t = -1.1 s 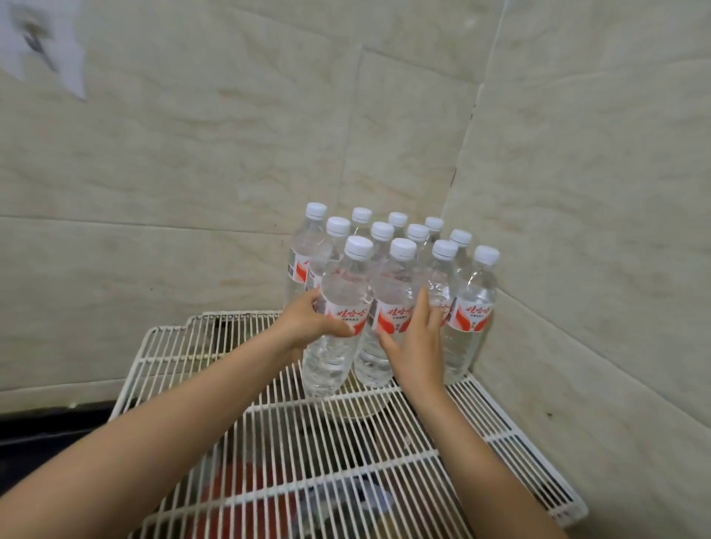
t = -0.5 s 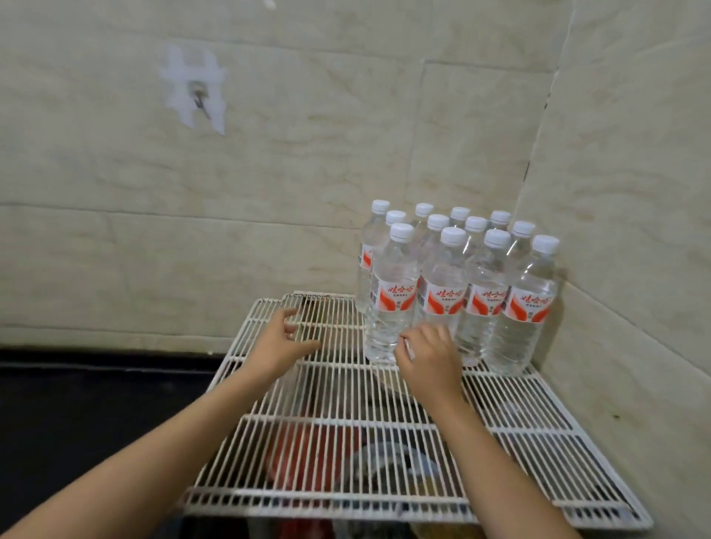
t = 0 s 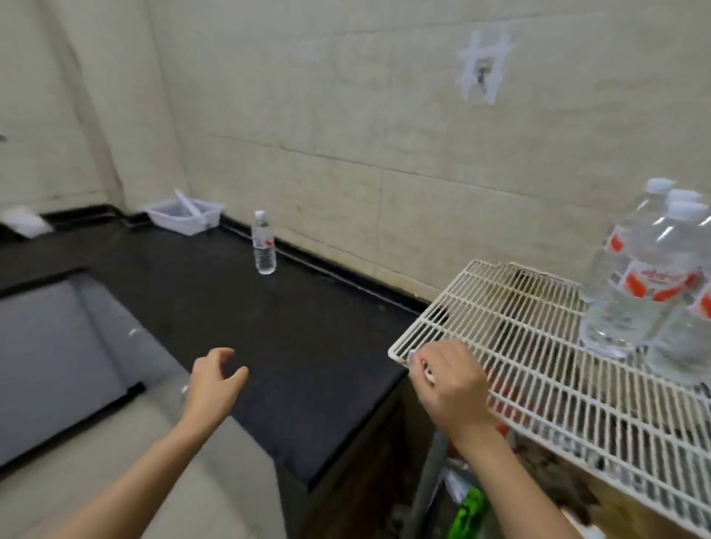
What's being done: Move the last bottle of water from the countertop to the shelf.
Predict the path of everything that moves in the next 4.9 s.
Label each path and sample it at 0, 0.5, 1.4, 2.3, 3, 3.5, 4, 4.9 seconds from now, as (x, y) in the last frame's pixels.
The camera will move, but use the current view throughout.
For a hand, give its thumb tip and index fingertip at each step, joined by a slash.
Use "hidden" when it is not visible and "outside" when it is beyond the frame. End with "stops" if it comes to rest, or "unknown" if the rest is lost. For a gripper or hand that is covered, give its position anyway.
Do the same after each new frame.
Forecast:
clear water bottle with white cap and red-white label: (263, 244) (263, 244) (263, 244) (265, 245) (246, 255) (235, 336) outside outside
left hand: (242, 368)/(230, 352) outside (27, 335)/(22, 331) (198, 283)/(201, 278) (199, 273)/(202, 281) (235, 295)/(251, 287) (263, 401)/(302, 381) (526, 488)/(549, 435)
right hand: (421, 347)/(419, 359) (200, 375)/(205, 379) (190, 287)/(197, 288) (259, 253)/(282, 245) (239, 263)/(255, 260) (233, 344)/(251, 349) outside outside

